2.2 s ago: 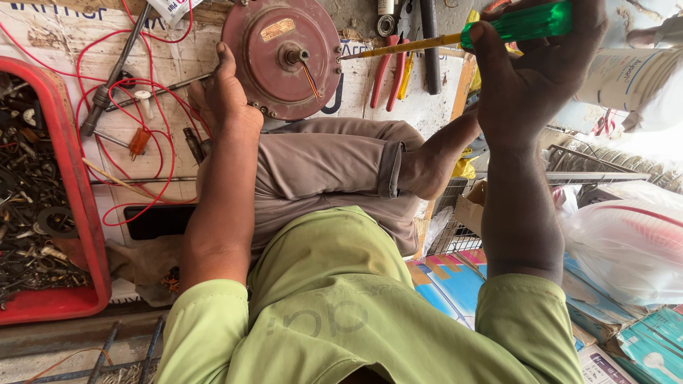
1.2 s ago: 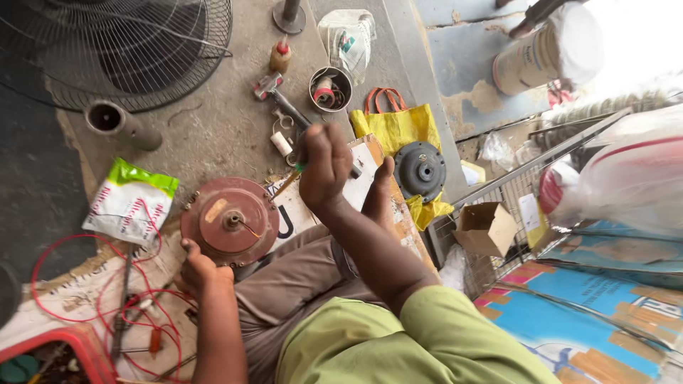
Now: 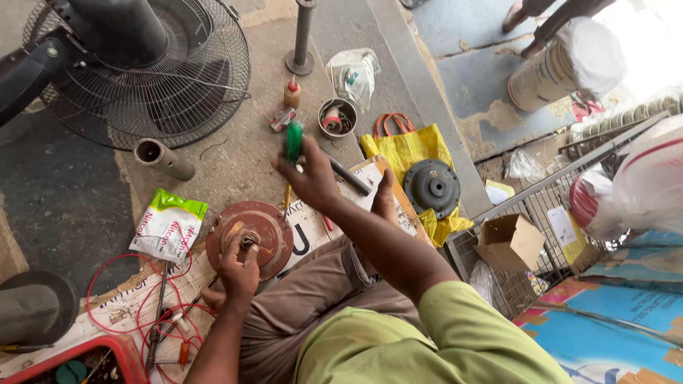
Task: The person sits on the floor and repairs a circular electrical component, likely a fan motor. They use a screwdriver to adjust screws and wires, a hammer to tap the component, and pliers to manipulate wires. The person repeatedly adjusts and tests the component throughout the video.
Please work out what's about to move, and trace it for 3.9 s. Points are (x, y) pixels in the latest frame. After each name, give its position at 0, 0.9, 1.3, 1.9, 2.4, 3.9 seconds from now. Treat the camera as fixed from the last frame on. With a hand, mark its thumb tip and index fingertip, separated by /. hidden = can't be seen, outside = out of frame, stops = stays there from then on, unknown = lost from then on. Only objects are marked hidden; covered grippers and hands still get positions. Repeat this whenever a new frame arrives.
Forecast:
round maroon fan motor: (250, 239) (252, 237) (253, 240) (266, 222) (265, 216) (241, 244)
green-handled screwdriver: (291, 165) (334, 173) (301, 206) (363, 142) (367, 137) (298, 163)
left hand: (255, 243)/(239, 225) (261, 236)/(252, 229) (265, 249)/(223, 223) (264, 229)/(249, 231) (239, 227)/(234, 234) (210, 258)/(206, 264)
right hand: (278, 160)/(287, 153) (326, 182)/(324, 176) (291, 212)/(294, 203) (365, 150)/(363, 133) (372, 136)/(398, 82) (286, 158)/(296, 126)

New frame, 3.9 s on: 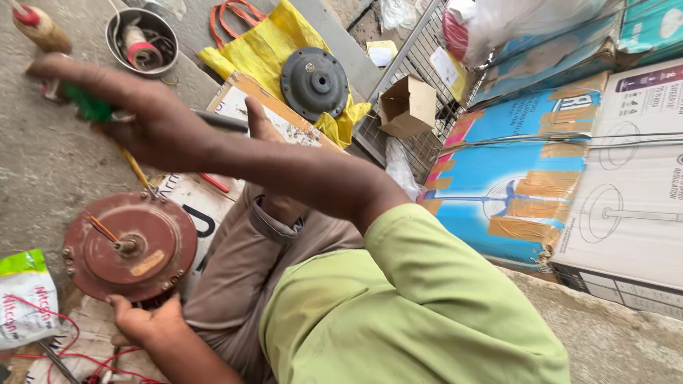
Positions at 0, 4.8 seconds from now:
round maroon fan motor: (130, 247) (150, 222)
left hand: (98, 288)/(103, 292) (129, 275)/(149, 270)

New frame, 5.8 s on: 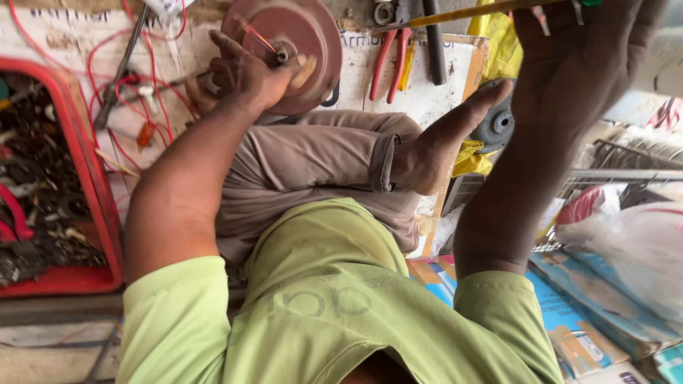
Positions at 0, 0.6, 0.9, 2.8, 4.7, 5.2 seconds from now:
green-handled screwdriver: (502, 7) outside hidden hidden outside outside
left hand: (304, 61)/(221, 19) (302, 49)/(292, 33) (305, 50)/(296, 34) (314, 56)/(307, 38) (317, 49)/(310, 34) (246, 38)/(229, 23)

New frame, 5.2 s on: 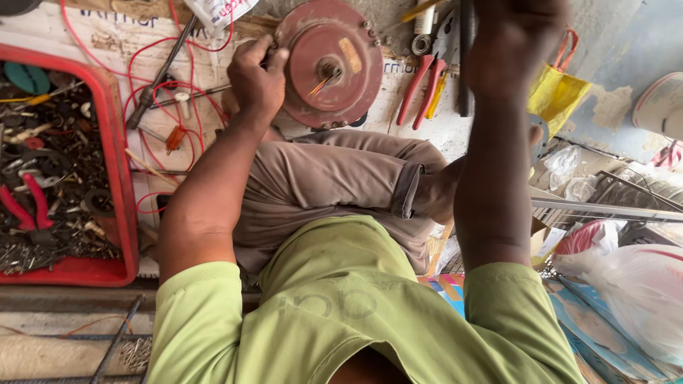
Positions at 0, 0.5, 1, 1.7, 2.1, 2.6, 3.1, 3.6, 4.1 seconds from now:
round maroon fan motor: (326, 65) (323, 67) (320, 70) (344, 65) (346, 64) (344, 64) (342, 64) (343, 62) (345, 68)
green-handled screwdriver: (425, 6) (492, 11) (467, 12) (380, 23) (345, 22) (417, 12) (295, 32) (311, 26) (278, 57)
left hand: (282, 51)/(267, 35) (279, 46)/(275, 46) (286, 57)/(280, 41) (299, 68)/(288, 53) (304, 68)/(292, 50) (305, 63)/(291, 45) (299, 70)/(285, 60) (304, 64)/(293, 49) (304, 66)/(293, 51)
right hand: outside/(494, 10) outside (457, 31)/(464, 15) (396, 6)/(414, 11) (353, 9)/(363, 10) outside (308, 31)/(318, 19) (328, 20)/(344, 11) (333, 29)/(343, 39)

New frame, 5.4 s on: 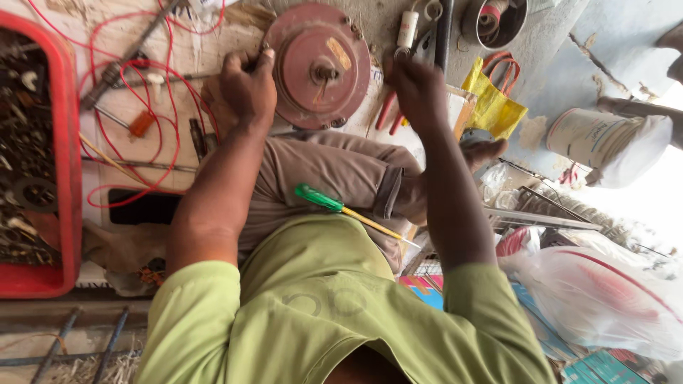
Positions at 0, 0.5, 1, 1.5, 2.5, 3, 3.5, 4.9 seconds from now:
green-handled screwdriver: (352, 214) (352, 214) (352, 214) (352, 214) (352, 214) (345, 203) (613, 162) (438, 63)
left hand: (269, 46)/(258, 53) (267, 59)/(254, 65) (246, 29)/(243, 19) (276, 22)/(263, 40) (259, 65)/(250, 72) (253, 56)/(247, 62) (245, 50)/(250, 65) (257, 51)/(259, 70)
right hand: (391, 95)/(382, 77) (348, 32)/(349, 28) (357, 19)/(357, 10) (349, 112)/(345, 99) (364, 64)/(365, 58) (334, 203)/(343, 195) (569, 174)/(581, 161) (462, 51)/(486, 51)

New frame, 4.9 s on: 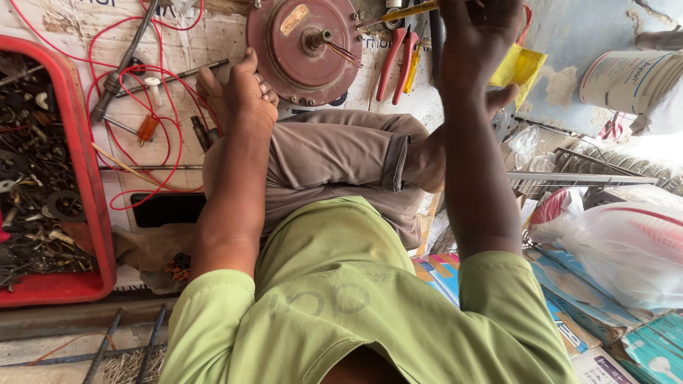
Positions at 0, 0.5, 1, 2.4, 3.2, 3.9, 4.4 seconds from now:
round maroon fan motor: (304, 46) (303, 46) (302, 46) (287, 56) (310, 41) (310, 41) (303, 42)
green-handled screwdriver: (425, 7) (418, 3) (410, 4) (364, 186) stops
hammer with dark handle: (435, 37) (435, 37) (435, 37) (435, 37) (435, 37) outside hidden
left hand: (247, 40)/(253, 59) (247, 49)/(217, 61) (248, 44)/(224, 52) (238, 53)/(207, 58) (329, 37)/(327, 21) (235, 49)/(235, 36) (244, 57)/(231, 55)
right hand: outside outside/(464, 2) outside/(449, 1) (346, 23)/(349, 19) (371, 20)/(348, 20) (404, 42)/(402, 38) unknown

